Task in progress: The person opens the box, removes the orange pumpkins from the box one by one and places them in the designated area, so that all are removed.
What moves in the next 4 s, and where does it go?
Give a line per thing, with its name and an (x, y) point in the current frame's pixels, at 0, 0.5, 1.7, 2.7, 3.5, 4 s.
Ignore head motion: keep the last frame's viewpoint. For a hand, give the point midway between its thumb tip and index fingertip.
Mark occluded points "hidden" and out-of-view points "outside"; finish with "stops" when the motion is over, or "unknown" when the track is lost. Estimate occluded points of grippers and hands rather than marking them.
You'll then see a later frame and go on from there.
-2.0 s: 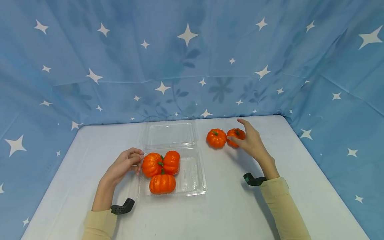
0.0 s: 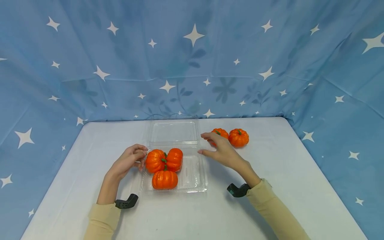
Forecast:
small orange pumpkin: (175, 159) (175, 159) (175, 159) (179, 162) (181, 162) (182, 162)
right hand: (203, 144) (191, 149) (176, 156) (181, 160) (184, 163) (185, 161)

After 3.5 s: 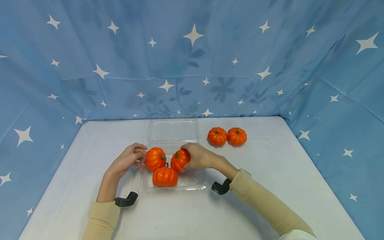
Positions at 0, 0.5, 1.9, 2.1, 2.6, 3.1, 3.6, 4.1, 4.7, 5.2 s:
small orange pumpkin: (181, 161) (182, 160) (186, 155) (188, 154) (197, 153) (206, 151) (216, 150) (222, 152) (225, 152) (226, 152)
right hand: (183, 161) (185, 160) (192, 155) (195, 155) (204, 154) (214, 153) (224, 153) (230, 155) stops

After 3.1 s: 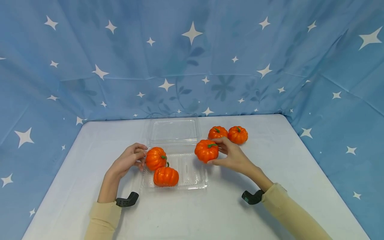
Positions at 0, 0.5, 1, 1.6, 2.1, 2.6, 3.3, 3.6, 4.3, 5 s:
small orange pumpkin: (206, 151) (217, 149) (223, 152) (226, 151) stops
right hand: (214, 152) (225, 152) (231, 154) (234, 154) (234, 152) (235, 151) (239, 147) (235, 145) (224, 146) (205, 152)

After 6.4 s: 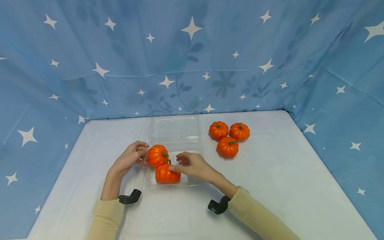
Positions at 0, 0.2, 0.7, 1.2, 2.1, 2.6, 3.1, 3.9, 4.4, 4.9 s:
small orange pumpkin: (168, 174) (168, 174) (166, 175) (166, 175) (169, 174) (171, 173) (172, 172) (178, 168) (184, 165) (196, 162)
right hand: (176, 164) (174, 166) (171, 171) (170, 173) (173, 172) (175, 172) (177, 170) (182, 167) (189, 165) (201, 162)

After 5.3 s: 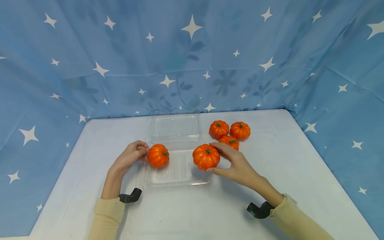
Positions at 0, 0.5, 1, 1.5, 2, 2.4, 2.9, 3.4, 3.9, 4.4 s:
small orange pumpkin: (206, 157) (222, 154) (231, 150) (244, 144) (251, 143) (250, 145) stops
right hand: (212, 158) (228, 156) (237, 152) (251, 148) (258, 146) (257, 148) (256, 148) (254, 148) stops

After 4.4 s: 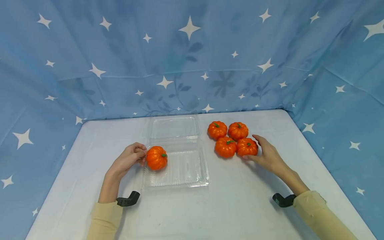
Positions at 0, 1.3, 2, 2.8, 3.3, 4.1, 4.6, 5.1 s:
right hand: (252, 146) (220, 142) (198, 147) (178, 150) (168, 154) (160, 157) (161, 155) (165, 156)

